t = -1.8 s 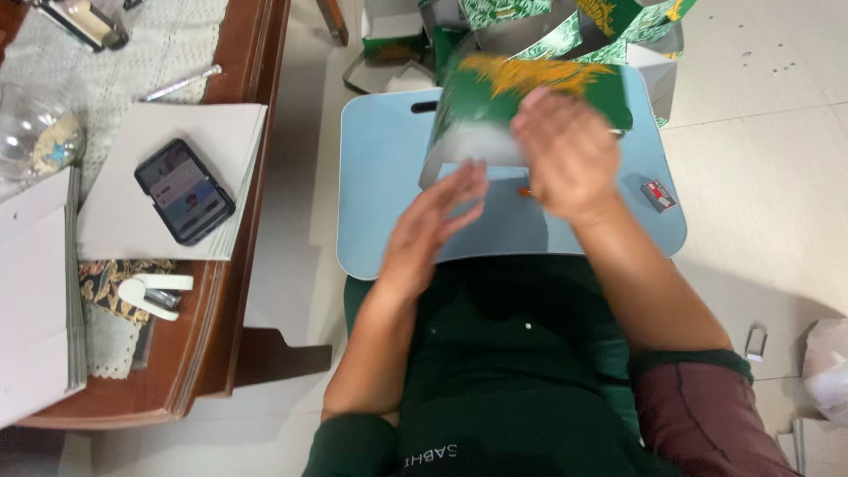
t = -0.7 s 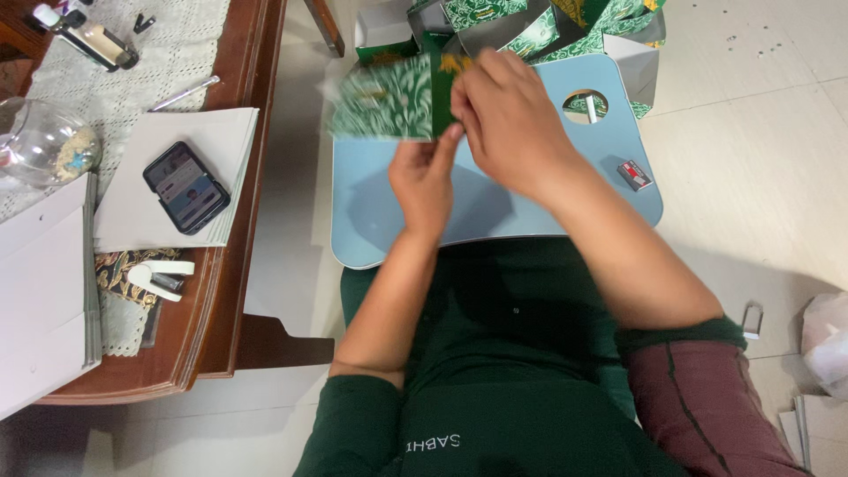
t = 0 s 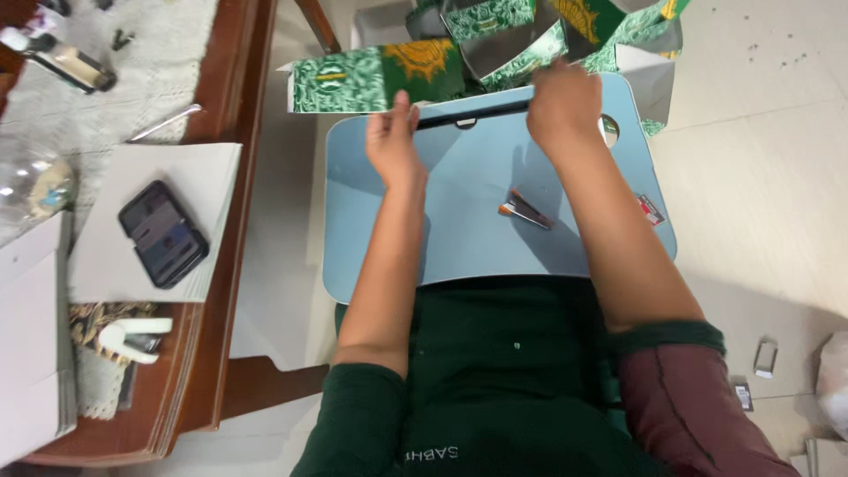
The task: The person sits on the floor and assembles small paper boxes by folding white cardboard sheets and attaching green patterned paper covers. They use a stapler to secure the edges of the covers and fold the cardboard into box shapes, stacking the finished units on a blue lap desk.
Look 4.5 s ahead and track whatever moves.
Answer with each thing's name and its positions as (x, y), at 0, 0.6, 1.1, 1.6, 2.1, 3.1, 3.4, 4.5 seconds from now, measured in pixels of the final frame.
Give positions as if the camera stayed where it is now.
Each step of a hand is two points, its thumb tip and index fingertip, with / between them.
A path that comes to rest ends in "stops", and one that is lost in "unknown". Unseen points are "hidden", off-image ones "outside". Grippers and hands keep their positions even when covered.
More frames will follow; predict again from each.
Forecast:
green patterned paper box: (379, 77) (432, 90) (467, 104) (472, 104) (472, 103) (477, 114) (472, 119) (422, 203)
small orange and metal stapler: (526, 211) (512, 193) (472, 167) (470, 155) (465, 157) (457, 169) (459, 172) (476, 121)
left hand: (398, 96)/(400, 104) (410, 143)/(412, 134) (428, 156)/(440, 164) (434, 159)/(447, 170) (435, 163)/(447, 168) (443, 147)/(448, 154) (410, 159)/(436, 147) (378, 190)/(361, 176)
right hand: (546, 101)/(540, 88) (511, 204)/(514, 192) (479, 163)/(460, 167) (482, 150)/(468, 164) (470, 151)/(461, 160) (460, 161)/(457, 177) (467, 173)/(461, 189) (470, 140)/(469, 123)

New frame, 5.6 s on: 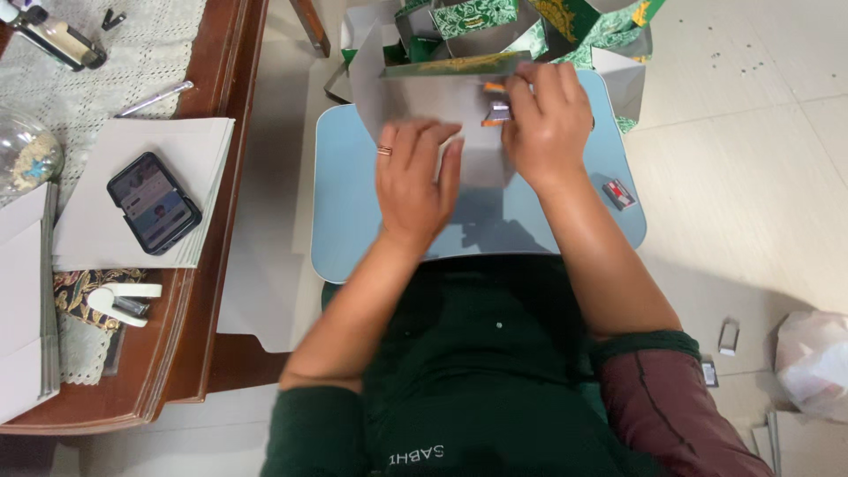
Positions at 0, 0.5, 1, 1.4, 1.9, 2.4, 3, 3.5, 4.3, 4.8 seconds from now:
green patterned paper box: (444, 113) (413, 150) (428, 154) (430, 156) (437, 156) (436, 149) (423, 153) (421, 141) (419, 154) (411, 141)
small orange and metal stapler: (498, 105) (484, 220) (475, 204) (483, 207) (484, 208) (516, 196) (519, 185) (531, 182) (533, 182) (458, 188)
left hand: (457, 141)/(454, 123) (431, 165)/(439, 161) (414, 177)/(430, 171) (424, 180)/(437, 173) (434, 181)/(445, 178) (431, 187)/(443, 177) (451, 189)/(463, 178) (446, 175)/(454, 164) (442, 174)/(446, 165) (421, 172)/(418, 166)
right hand: (506, 109)/(508, 88) (487, 204)/(476, 182) (488, 205)/(480, 153) (495, 199)/(486, 155) (494, 203)/(491, 157) (495, 188)/(501, 161) (498, 174)/(505, 168) (502, 170)/(506, 154) (511, 173)/(518, 149) (452, 208)/(459, 206)

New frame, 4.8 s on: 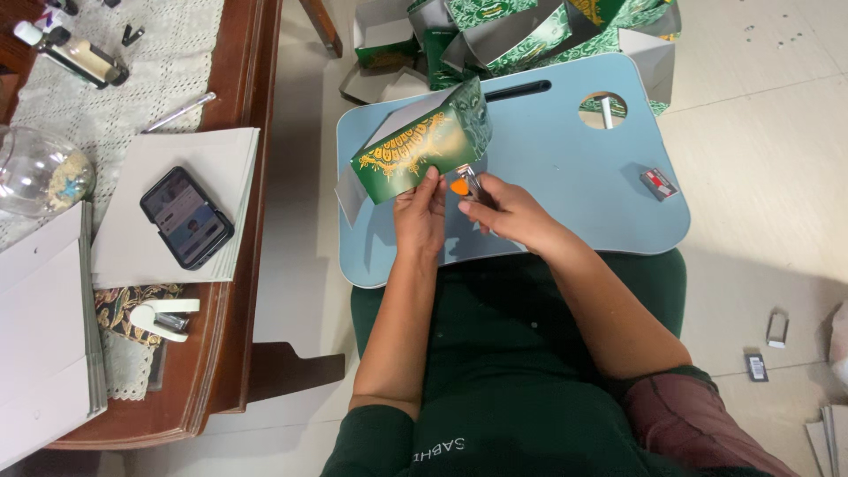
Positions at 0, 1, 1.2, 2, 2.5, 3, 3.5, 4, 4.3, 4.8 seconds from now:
green patterned paper box: (419, 140) (440, 139) (455, 135) (438, 164) (465, 187) (475, 208) (483, 218) (493, 192) (491, 162) (477, 128)
small orange and metal stapler: (468, 186) (474, 186) (483, 187) (500, 170) (521, 93) (458, 152) (471, 143) (465, 159) (474, 194) (484, 188)
left hand: (431, 172)/(427, 166) (469, 177)/(470, 179) (481, 177)/(483, 182) (438, 156)/(453, 161) (393, 162)/(378, 145) (406, 173)/(410, 156) (407, 174)/(425, 165) (422, 170)/(411, 131) (433, 196)/(416, 147) (442, 196)/(424, 157)
right hand: (463, 206)/(470, 204) (476, 197)/(482, 211) (482, 198)/(483, 215) (489, 177)/(501, 133) (513, 119)/(523, 112) (472, 148)/(460, 135) (475, 151)/(473, 139) (481, 153)/(470, 135) (487, 180)/(467, 151) (476, 217)/(469, 210)

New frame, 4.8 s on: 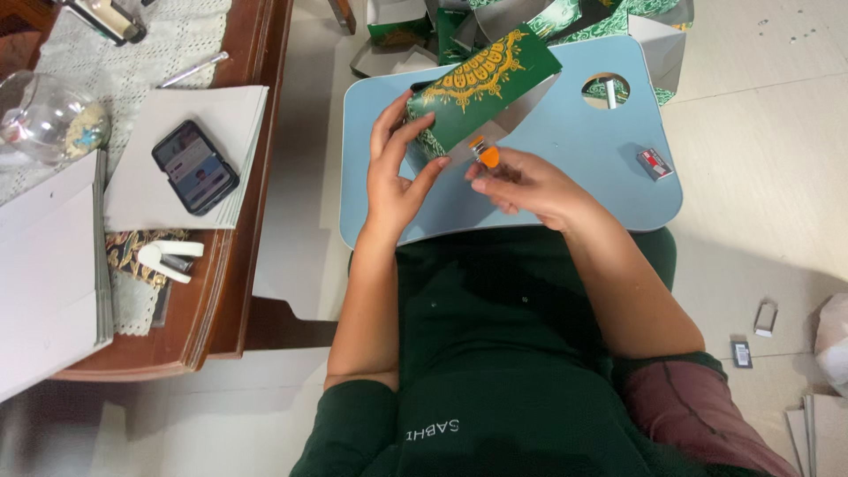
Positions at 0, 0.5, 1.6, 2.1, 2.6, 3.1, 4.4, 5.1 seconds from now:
green patterned paper box: (484, 95) (485, 104) (489, 101) (464, 116) (419, 98) (437, 125) hidden hidden
small orange and metal stapler: (488, 156) (474, 150) (457, 162) (484, 186) (566, 128) (496, 195) hidden (571, 146)
left hand: (447, 162)/(432, 121) (452, 169)/(443, 129) (453, 158)/(455, 157) (419, 137)/(437, 127) (474, 163)/(477, 156) (489, 210)/(491, 183) (491, 221)/(496, 203) (502, 197)/(491, 167)
right hand: (479, 184)/(473, 178) (466, 160)/(465, 175) (455, 175)/(463, 193) (477, 208)/(482, 209) (550, 152)/(544, 146) (489, 198)/(498, 181) (542, 77)/(559, 79) (546, 175)/(575, 125)

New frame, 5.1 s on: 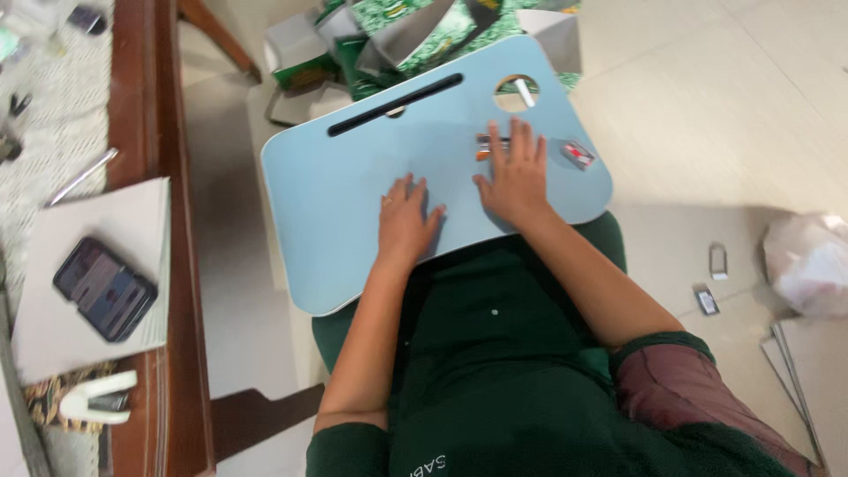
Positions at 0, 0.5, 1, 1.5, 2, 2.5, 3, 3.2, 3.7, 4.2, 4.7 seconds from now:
small orange and metal stapler: (492, 147) (494, 124) stops
flat white cardboard sheet: (819, 391) (819, 391) (819, 391) (819, 391) (819, 391) (819, 391) (819, 391) (819, 391) outside outside (753, 220)
left hand: (440, 210)/(421, 181) (434, 130)/(408, 105) (420, 142)/(401, 116) (417, 143)/(400, 129) (423, 114)/(418, 101) (650, 221)/(655, 212) (677, 306)/(690, 297) (664, 303)/(675, 299) (647, 293)/(655, 292) (660, 295)/(668, 292) (706, 167)/(707, 201)
right hand: (477, 177)/(491, 122) (614, 158)/(646, 114) (400, 146)/(408, 99) (416, 175)/(423, 151) (549, 204)/(556, 171) (740, 315)/(791, 302) (724, 304)/(773, 296) (727, 308)/(771, 296) (746, 314)/(773, 285) (828, 325)/(832, 312) (665, 308)/(664, 287)

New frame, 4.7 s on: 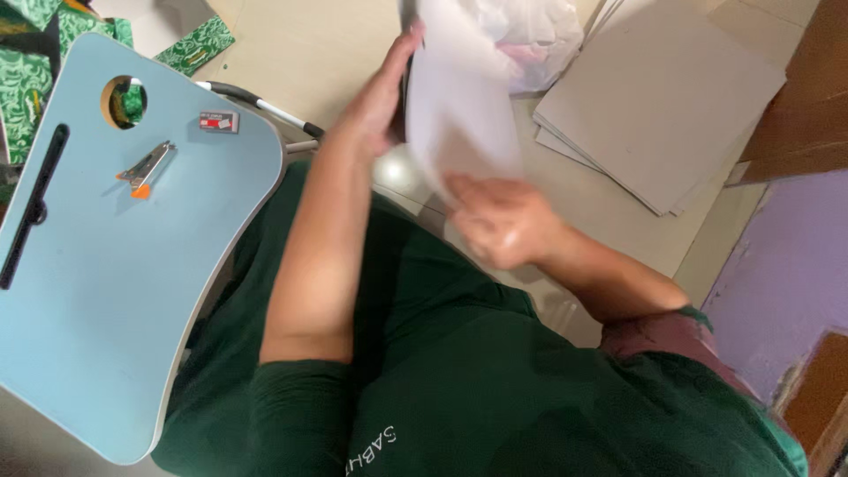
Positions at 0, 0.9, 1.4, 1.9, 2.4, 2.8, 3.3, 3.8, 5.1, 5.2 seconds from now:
flat white cardboard sheet: (461, 106) (120, 238) (124, 237) (16, 162) (16, 162) (16, 162) (16, 162) (16, 162) hidden hidden
flat white cardboard sheet: (662, 103) (662, 103) (682, 78) (589, 36) (140, 202) (145, 254) stops
flat white cardboard sheet: hidden hidden hidden hidden (676, 79) (676, 79) (676, 79) (676, 79) (69, 212) (11, 271)
left hand: (411, 49)/(449, 70) (35, 327)/(31, 327) (56, 304)/(6, 322) (141, 212)/(128, 165) (109, 267)/(110, 264) (103, 314)/(10, 338) (517, 134)/(520, 98) (522, 131)/(524, 109) (30, 284)/(28, 247) (8, 342)/(10, 303)
right hand: (472, 221)/(456, 205) (540, 110)/(572, 83) (603, 79)/(611, 56) outside (251, 324)/(178, 315) (437, 95)/(433, 75) (540, 102)/(571, 64) (558, 102)/(571, 67) (305, 41)/outside (240, 92)/(241, 48)

